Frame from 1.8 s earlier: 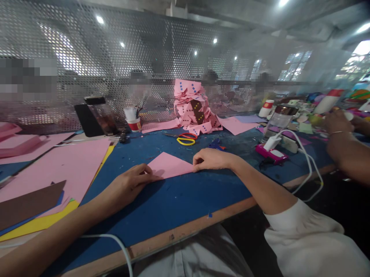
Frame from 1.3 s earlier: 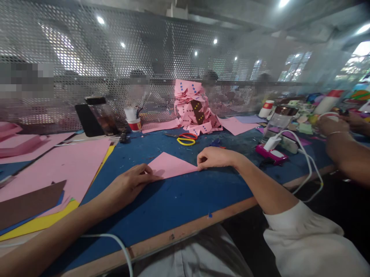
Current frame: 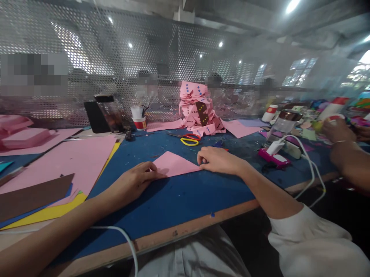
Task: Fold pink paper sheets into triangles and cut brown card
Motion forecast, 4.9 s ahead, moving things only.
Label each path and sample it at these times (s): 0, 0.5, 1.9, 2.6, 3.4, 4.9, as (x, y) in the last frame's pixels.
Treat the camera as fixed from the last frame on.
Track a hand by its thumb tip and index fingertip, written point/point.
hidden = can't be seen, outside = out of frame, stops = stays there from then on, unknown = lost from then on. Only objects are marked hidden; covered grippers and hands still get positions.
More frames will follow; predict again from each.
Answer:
right hand: (200, 165)/(201, 164) (179, 176)/(171, 176) (173, 173)/(172, 172) (184, 172)/(183, 172) (190, 171)/(189, 171) (203, 169)/(203, 168)

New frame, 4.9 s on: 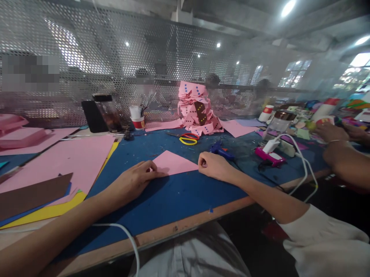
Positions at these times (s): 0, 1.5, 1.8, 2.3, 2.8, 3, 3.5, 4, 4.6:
left hand: (151, 175)/(167, 175) (158, 174)/(165, 176) (164, 173)/(165, 174) (160, 174)/(163, 174) (158, 175)/(158, 176) (157, 175)/(156, 177) (150, 175)/(147, 178) (158, 174)/(157, 176) (154, 175)/(153, 178)
right hand: (202, 167)/(202, 167) (175, 172)/(174, 171) stops

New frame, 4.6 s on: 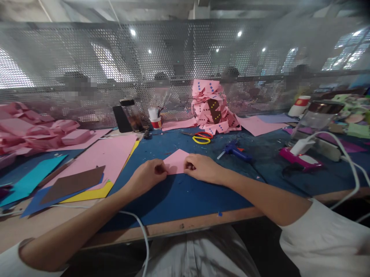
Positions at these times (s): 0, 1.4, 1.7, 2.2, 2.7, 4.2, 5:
left hand: (166, 172)/(165, 174) (158, 174)/(158, 175) (158, 173)/(158, 175) (160, 173)/(158, 174) (158, 174)/(156, 175) (152, 174)/(149, 177) (141, 176)/(139, 177)

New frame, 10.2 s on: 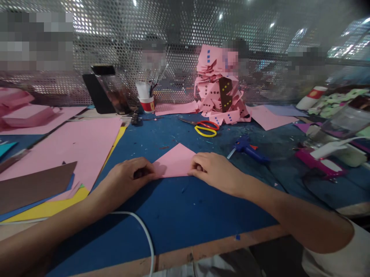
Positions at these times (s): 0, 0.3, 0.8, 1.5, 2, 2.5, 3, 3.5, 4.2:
left hand: (159, 174)/(153, 175) (157, 174)/(153, 174) (156, 174)/(150, 174) (152, 173)/(148, 174) (150, 173)/(146, 174) (151, 174)/(145, 173) (151, 174)/(146, 174) (151, 173)/(146, 173) (147, 174)/(142, 174)
right hand: (192, 171)/(197, 173) (192, 171)/(197, 172) (196, 171)/(201, 171) (200, 171)/(206, 171) (205, 171)/(211, 170) (211, 170)/(216, 170) (214, 170)/(221, 170) (216, 171)/(222, 169) (220, 168)/(215, 171)

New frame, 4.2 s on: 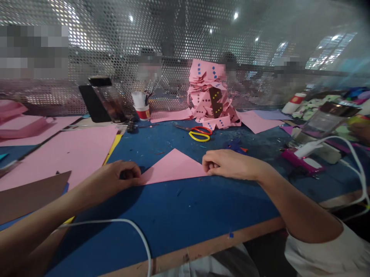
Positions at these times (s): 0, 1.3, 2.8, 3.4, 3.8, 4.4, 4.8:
left hand: (143, 180)/(138, 180) (143, 180)/(142, 181) (162, 186)/(169, 185) (162, 185)/(171, 183) stops
right hand: (213, 170)/(209, 173) (203, 171)/(208, 174) (184, 175)/(180, 175) (179, 181)/(175, 179) (179, 181)/(177, 180) (181, 177)/(179, 177) (183, 178)/(181, 177)

